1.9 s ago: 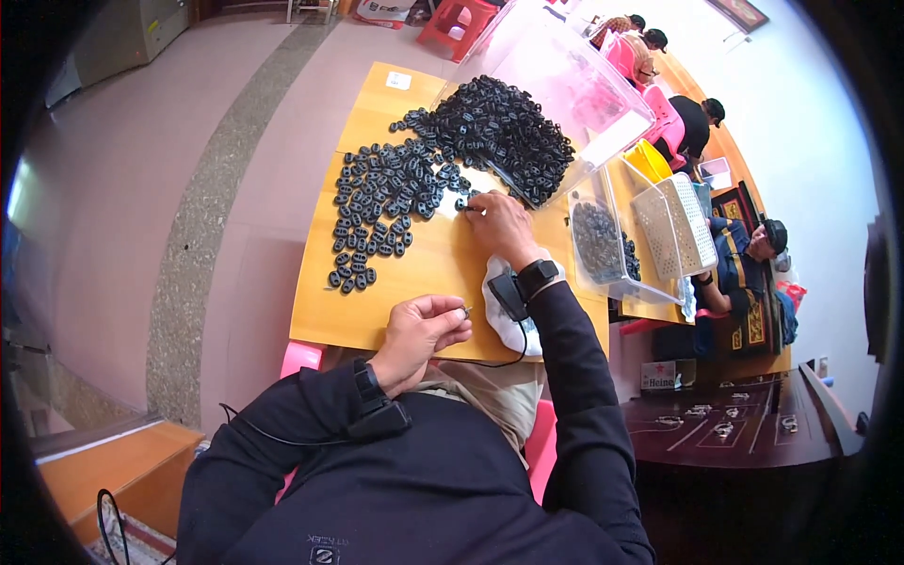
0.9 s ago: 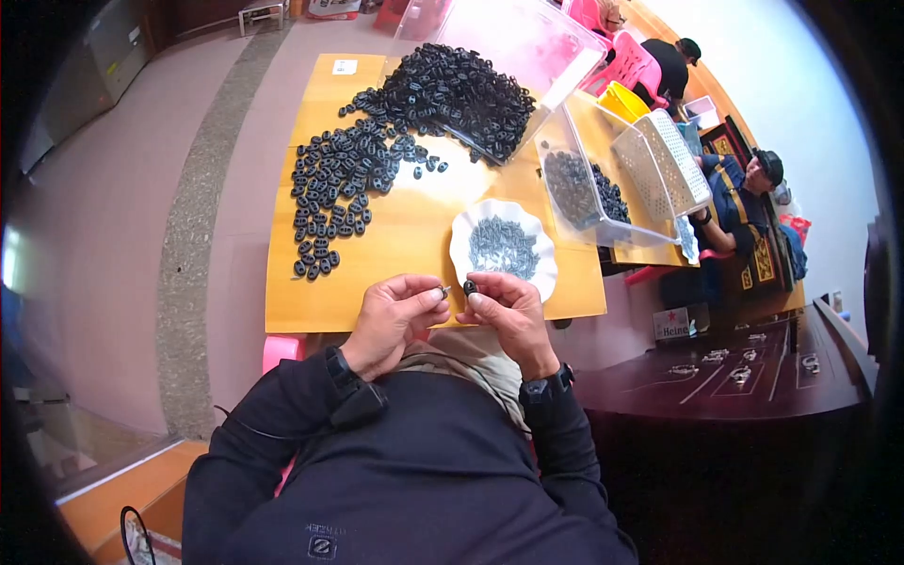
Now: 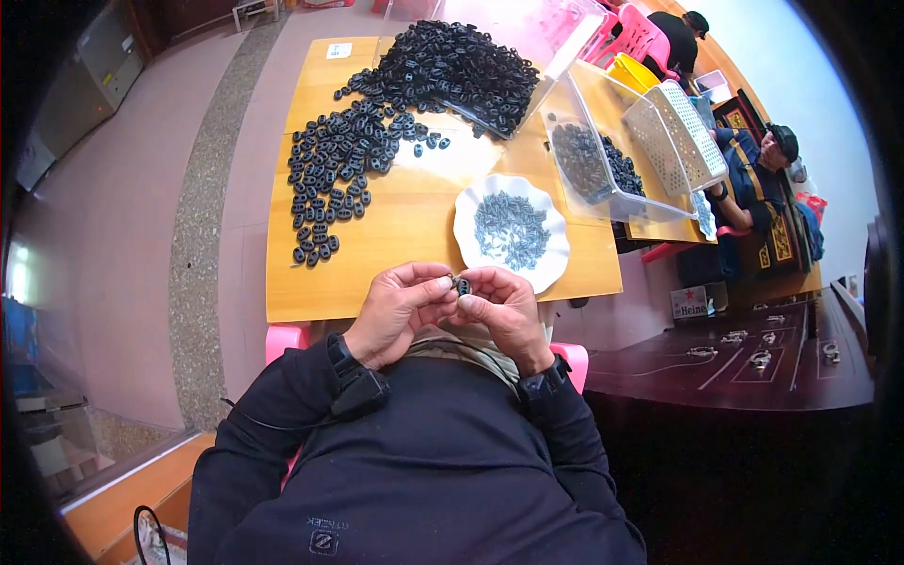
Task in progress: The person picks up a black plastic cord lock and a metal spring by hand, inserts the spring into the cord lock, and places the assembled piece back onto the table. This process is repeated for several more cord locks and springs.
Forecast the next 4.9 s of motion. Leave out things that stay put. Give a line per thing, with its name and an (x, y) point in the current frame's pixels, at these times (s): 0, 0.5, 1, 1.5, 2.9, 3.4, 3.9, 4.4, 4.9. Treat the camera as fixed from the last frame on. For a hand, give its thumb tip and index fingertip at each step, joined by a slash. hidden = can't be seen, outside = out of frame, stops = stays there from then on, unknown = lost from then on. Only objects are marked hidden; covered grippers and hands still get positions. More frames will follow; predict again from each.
left hand: (440, 281)/(446, 272) (445, 287)/(449, 278) (446, 287)/(451, 281) (448, 289)/(455, 284) (449, 288)/(455, 285) (450, 290)/(456, 286) (454, 294)/(457, 291) (458, 297)/(458, 295) (451, 284)/(457, 284)

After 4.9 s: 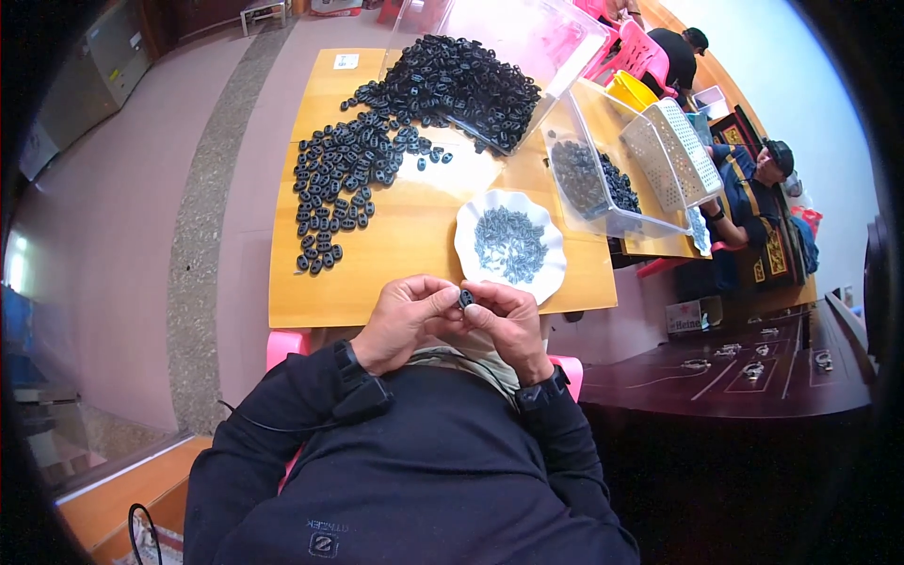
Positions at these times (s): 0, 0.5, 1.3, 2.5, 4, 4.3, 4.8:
black oval cord lock housing: (465, 298) (465, 311) (468, 313) (678, 212) hidden hidden hidden
right hand: (468, 309)/(461, 283) (459, 319)/(458, 298) (463, 318)/(458, 303) (665, 213)/(676, 197) (472, 140)/(463, 129) (454, 144)/(448, 140) (451, 155)/(448, 151)

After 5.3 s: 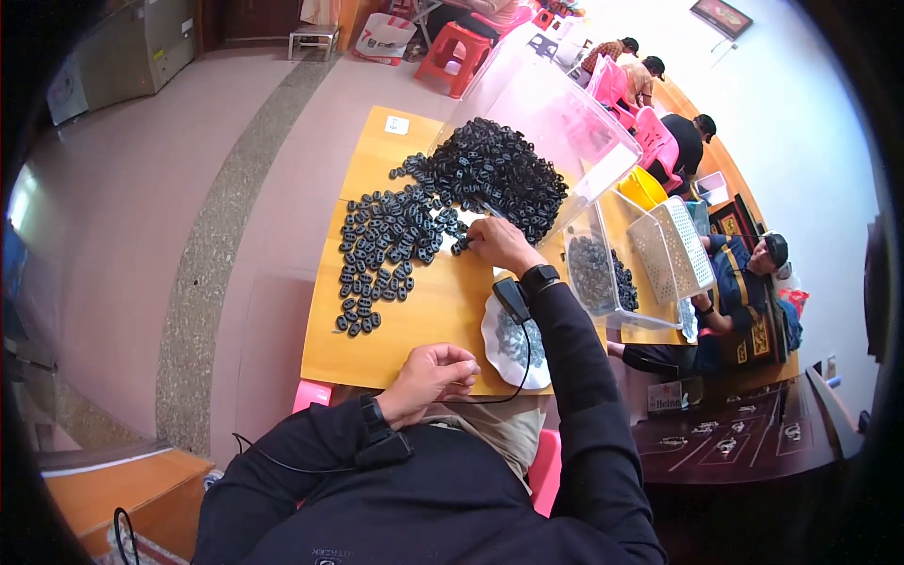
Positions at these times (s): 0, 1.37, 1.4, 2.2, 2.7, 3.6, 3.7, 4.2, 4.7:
small black cord lock plunger: (468, 239) (464, 355) (465, 356) (469, 360) (471, 363) (470, 366) (471, 366) (486, 366) (502, 373)
small metal spring: hidden hidden hidden hidden (522, 343) (527, 340) (527, 340) (520, 355) (507, 369)
left hand: (472, 366)/(474, 364) (461, 351)/(460, 349) (460, 351)/(460, 349) unknown
right hand: (476, 245)/(473, 238) (524, 358)/(526, 349) (524, 359)/(526, 349) (515, 346)/(519, 346) (525, 346)/(526, 342) (529, 344)/(531, 338) (530, 343)/(532, 338) (521, 358)/(526, 350) (511, 373)/(515, 364)

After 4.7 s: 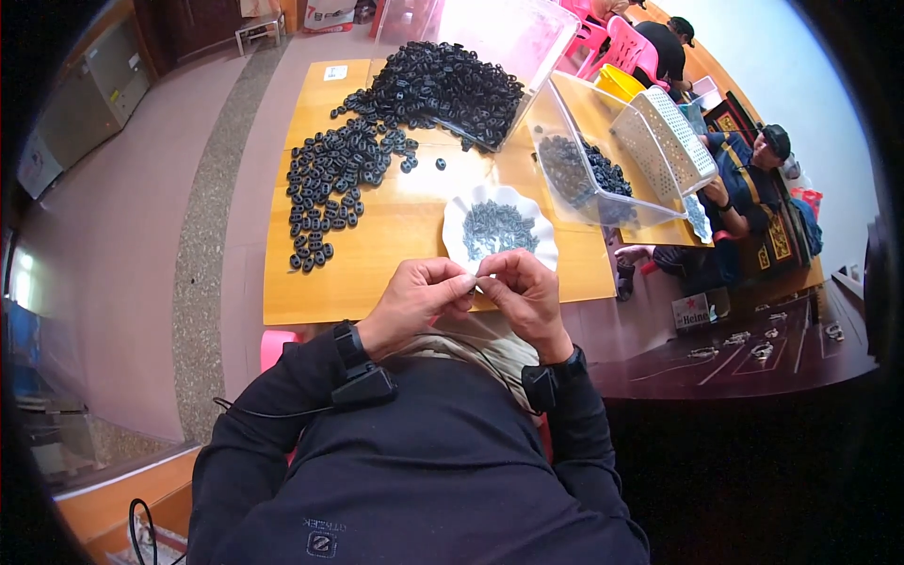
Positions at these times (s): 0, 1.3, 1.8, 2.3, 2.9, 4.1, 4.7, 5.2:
left hand: (467, 278)/(472, 286) (470, 271)/(478, 276) (474, 269)/(481, 274) (478, 263)/(485, 269) (480, 262)/(486, 267) (482, 269)/(486, 278) stops
right hand: (483, 282)/(486, 271) (486, 274)/(485, 275) (486, 275)/(485, 275) (495, 268)/(496, 265) (490, 270)/(494, 267) (497, 274)/(495, 280) stops

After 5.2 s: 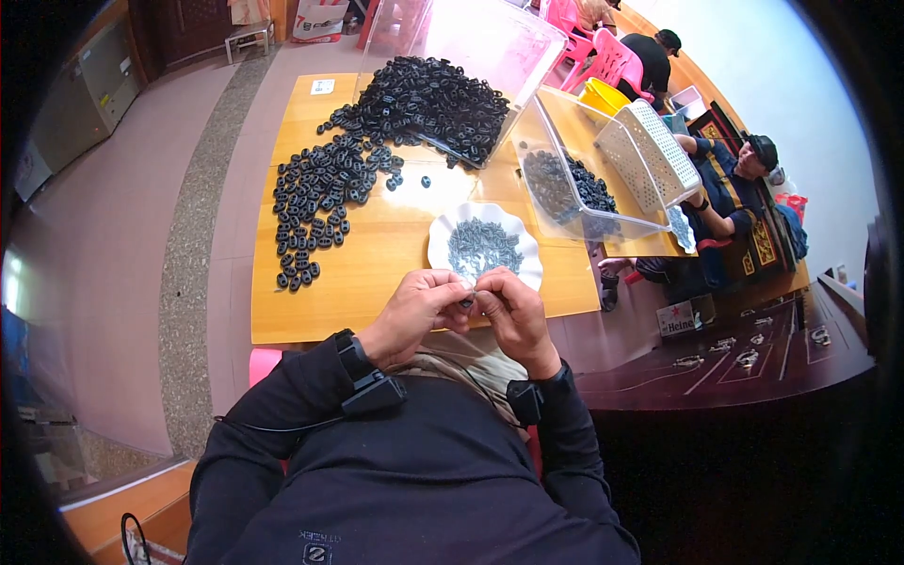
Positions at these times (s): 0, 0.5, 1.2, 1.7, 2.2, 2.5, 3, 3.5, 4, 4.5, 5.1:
small black cord lock plunger: (466, 302) (463, 306) (458, 293) (443, 281) (438, 283) (436, 281) (436, 279) (435, 280) (441, 281) (458, 288) (453, 291)
small metal spring: hidden hidden hidden hidden hidden hidden hidden (466, 272) (481, 260) (464, 284) (460, 286)
left hand: (465, 285)/(470, 297) (460, 288)/(468, 297) (460, 277)/(464, 290) (440, 271)/(444, 277) (437, 272)/(442, 278) (434, 269)/(440, 276) (432, 269)/(437, 277) (433, 269)/(438, 278) (437, 271)/(442, 279) (453, 284)/(460, 290) (453, 283)/(459, 293)
right hand: (481, 293)/(479, 294) (481, 294)/(480, 294) (501, 266)/(503, 271) (479, 277)/(475, 271) (476, 276)/(476, 275) (479, 277)/(479, 277) (478, 274)/(477, 274) (474, 280)/(476, 276) (485, 268)/(482, 261) (469, 285)/(468, 284) (470, 286)/(471, 282)

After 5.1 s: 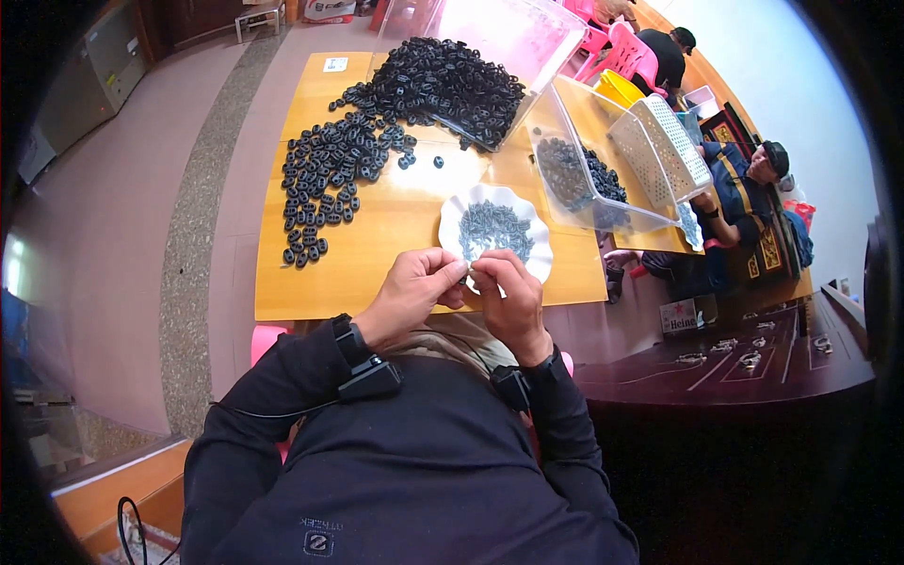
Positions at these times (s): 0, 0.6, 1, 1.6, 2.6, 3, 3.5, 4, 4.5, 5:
small metal spring: (470, 268) (499, 258) (471, 271) (484, 264) (467, 272) (470, 271) (471, 271) (474, 269) (470, 270) (467, 273)
left hand: (463, 265)/(469, 275) (460, 258)/(465, 273) (463, 264)/(472, 276) (458, 269)/(467, 265) (453, 267)/(463, 258) (457, 270)/(465, 261) (455, 271)/(459, 267) (449, 265)/(452, 260) (448, 269)/(454, 262) (451, 273)/(454, 268)
right hand: (480, 268)/(481, 264) (508, 261)/(509, 253) (474, 274)/(473, 268) (488, 267)/(482, 265) (470, 276)/(468, 272) stops

